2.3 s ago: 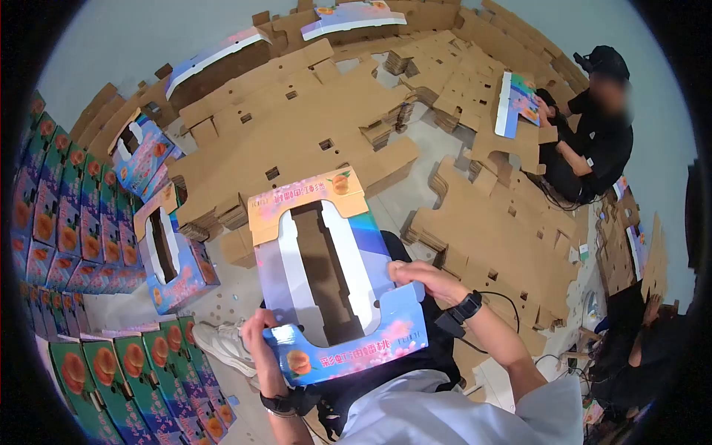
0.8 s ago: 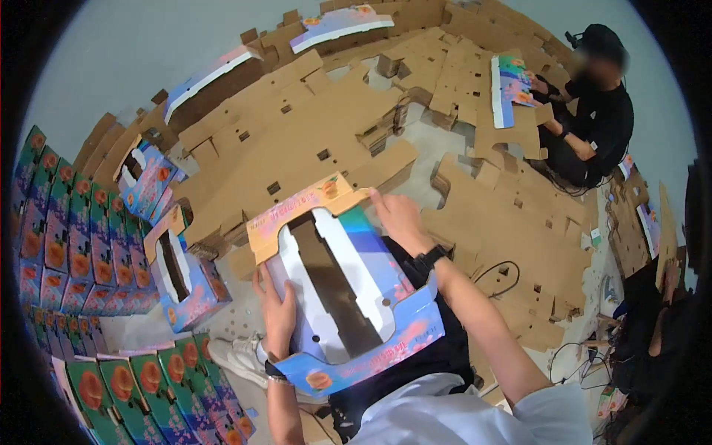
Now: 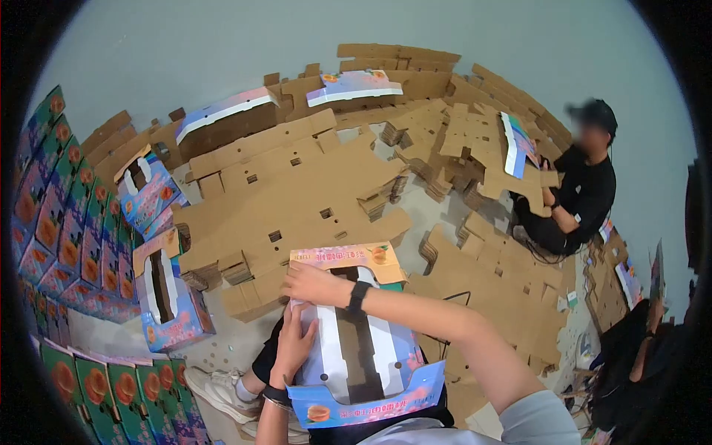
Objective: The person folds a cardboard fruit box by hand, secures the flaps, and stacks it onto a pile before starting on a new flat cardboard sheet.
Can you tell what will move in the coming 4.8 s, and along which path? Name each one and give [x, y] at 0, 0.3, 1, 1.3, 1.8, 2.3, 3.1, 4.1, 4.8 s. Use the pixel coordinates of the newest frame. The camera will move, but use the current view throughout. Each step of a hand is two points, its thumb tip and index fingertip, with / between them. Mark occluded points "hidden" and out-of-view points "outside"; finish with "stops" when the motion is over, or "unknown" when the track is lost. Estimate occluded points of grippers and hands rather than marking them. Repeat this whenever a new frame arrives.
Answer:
peach-print cardboard fruit box: [356, 337] [354, 340] [382, 344] [361, 349] [349, 253] [312, 251] [278, 194] [283, 198] [291, 199]
left hand: [315, 323]/[306, 302] [312, 323]/[304, 303] [320, 380]/[315, 355] [240, 410]/[226, 368] [153, 250]/[149, 223] [253, 373]/[262, 360] [228, 317]/[231, 304] [225, 305]/[220, 308] [230, 302]/[226, 302]
right hand: [297, 296]/[288, 291] [276, 250]/[275, 249] [456, 310]/[440, 302] [460, 315]/[440, 314] [502, 221]/[480, 205] [375, 288]/[361, 284] [318, 262]/[316, 256] [408, 200]/[415, 203] [408, 224]/[413, 219]

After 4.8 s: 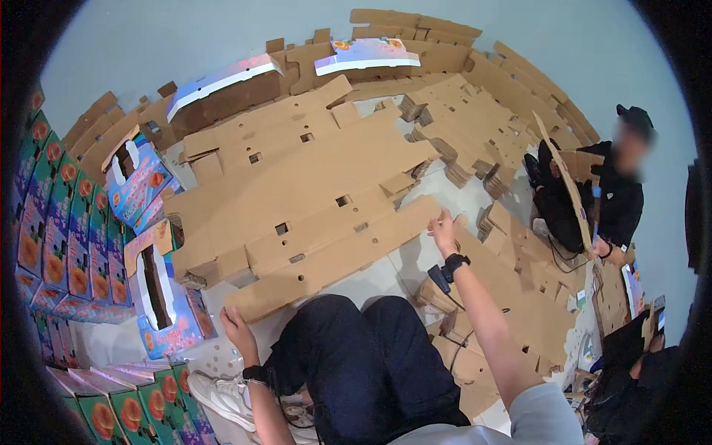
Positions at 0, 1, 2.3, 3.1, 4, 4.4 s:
peach-print cardboard fruit box: [165, 291] [165, 291] [111, 245] [340, 320] [382, 384] [387, 385]
left hand: [232, 309]/[227, 306] [193, 309]/[186, 306] [124, 311]/[93, 295] [292, 373]/[283, 359] [325, 435]/[325, 435] [324, 434]/[329, 435]
right hand: [430, 216]/[436, 209] [374, 244]/[379, 219] [376, 350]/[369, 331] [435, 315]/[424, 301] [444, 373]/[446, 381] [452, 390]/[452, 393]

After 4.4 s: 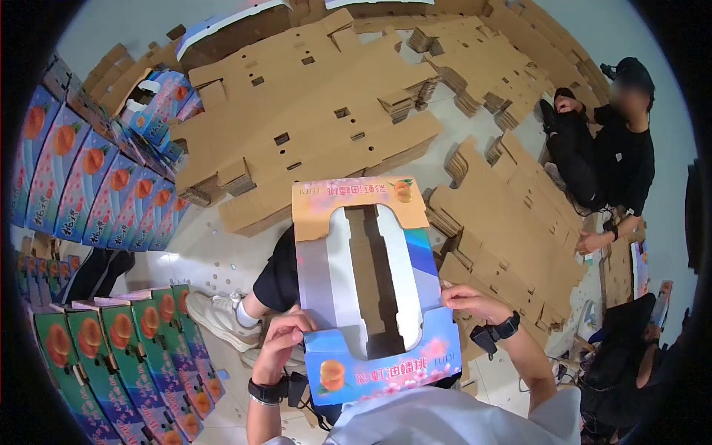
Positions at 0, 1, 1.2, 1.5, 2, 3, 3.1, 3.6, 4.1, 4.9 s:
peach-print cardboard fruit box: [373, 287] [379, 286] [381, 283] [380, 286] [380, 274] [297, 148] [278, 100] [278, 111] [299, 72] [302, 106]
left hand: [299, 336]/[307, 342] [316, 270]/[310, 233] [315, 263]/[293, 224] [317, 264]/[290, 224] [338, 298]/[331, 290] [32, 262]/[32, 225] [56, 286]/[57, 251] [261, 205]/[259, 192] [280, 209]/[273, 186] [234, 221]/[235, 226]
right hand: [445, 309]/[445, 315] [431, 218]/[433, 228] [432, 212]/[438, 225] [423, 225]/[423, 219] [453, 231]/[452, 223] [468, 141]/[454, 133] [377, 136]/[375, 131] [343, 150]/[345, 153] [371, 72]/[368, 70] [333, 168]/[332, 189]

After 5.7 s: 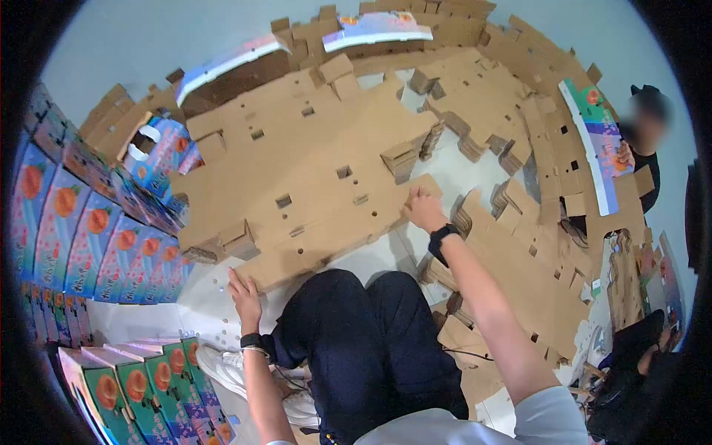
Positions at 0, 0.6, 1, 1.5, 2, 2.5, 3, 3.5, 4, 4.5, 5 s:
peach-print cardboard fruit box: [98, 398] [98, 398] [99, 418] [300, 349] [337, 289] [319, 333] [319, 324] [337, 328] [345, 331] [341, 334] [356, 315]
right hand: [402, 206]/[412, 191] [379, 305]/[376, 304] [381, 310]/[376, 305] [404, 391]/[385, 379] [453, 264]/[426, 277] [391, 284]/[395, 263] [368, 284]/[385, 252] [385, 271]/[391, 249] [405, 265]/[403, 248] [418, 384]/[424, 384] [468, 318]/[467, 304]

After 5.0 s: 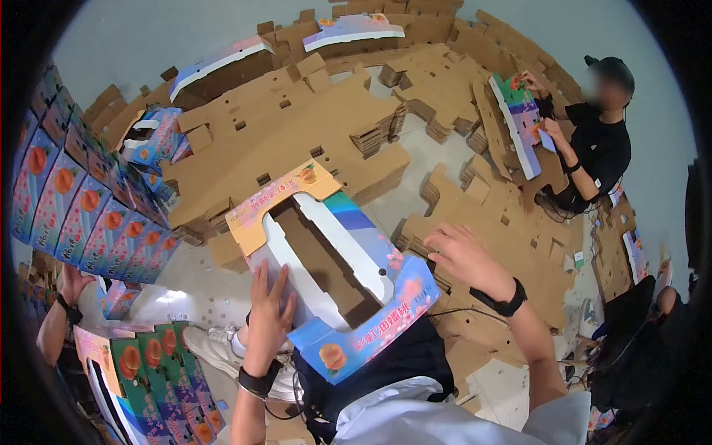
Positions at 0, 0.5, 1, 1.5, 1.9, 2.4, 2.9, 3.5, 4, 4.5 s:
peach-print cardboard fruit box: [328, 269] [328, 270] [296, 240] [298, 253] [290, 251] [299, 253] [295, 260] [286, 258] [269, 282] [202, 30]
left hand: [291, 297]/[286, 269] [295, 264]/[299, 251] [322, 273]/[306, 258] [265, 300]/[260, 299] [266, 300]/[262, 308] [277, 290]/[270, 296] [233, 330]/[229, 346] [308, 381]/[307, 349] [241, 391]/[243, 389] unknown
right hand: [432, 259]/[429, 245] [334, 342]/[347, 331] [417, 174]/[413, 168] [315, 321]/[302, 305] [297, 336]/[294, 327] [289, 337]/[295, 331] [360, 284]/[345, 265] [430, 280]/[405, 275] [428, 285]/[407, 280] unknown

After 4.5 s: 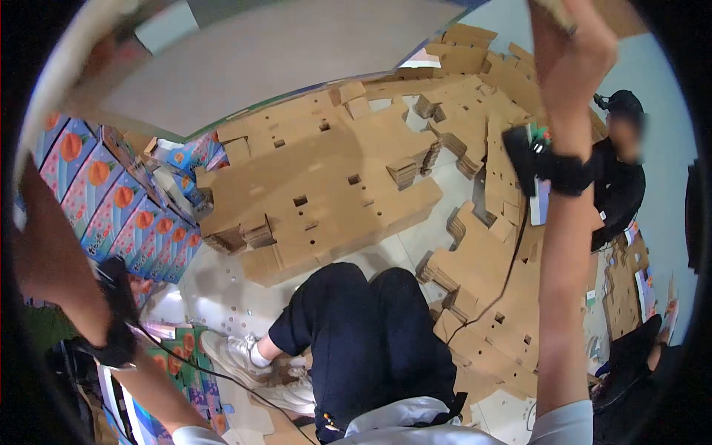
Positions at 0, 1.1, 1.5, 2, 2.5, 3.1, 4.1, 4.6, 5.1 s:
peach-print cardboard fruit box: [278, 56] [319, 171] stops
right hand: outside [395, 228]/[382, 203] [382, 224]/[388, 201] [399, 208]/[407, 191] [378, 295]/[374, 286] [392, 190]/[394, 186] [398, 184]/[400, 182] [396, 281]/[394, 268] [329, 183]/[317, 167]

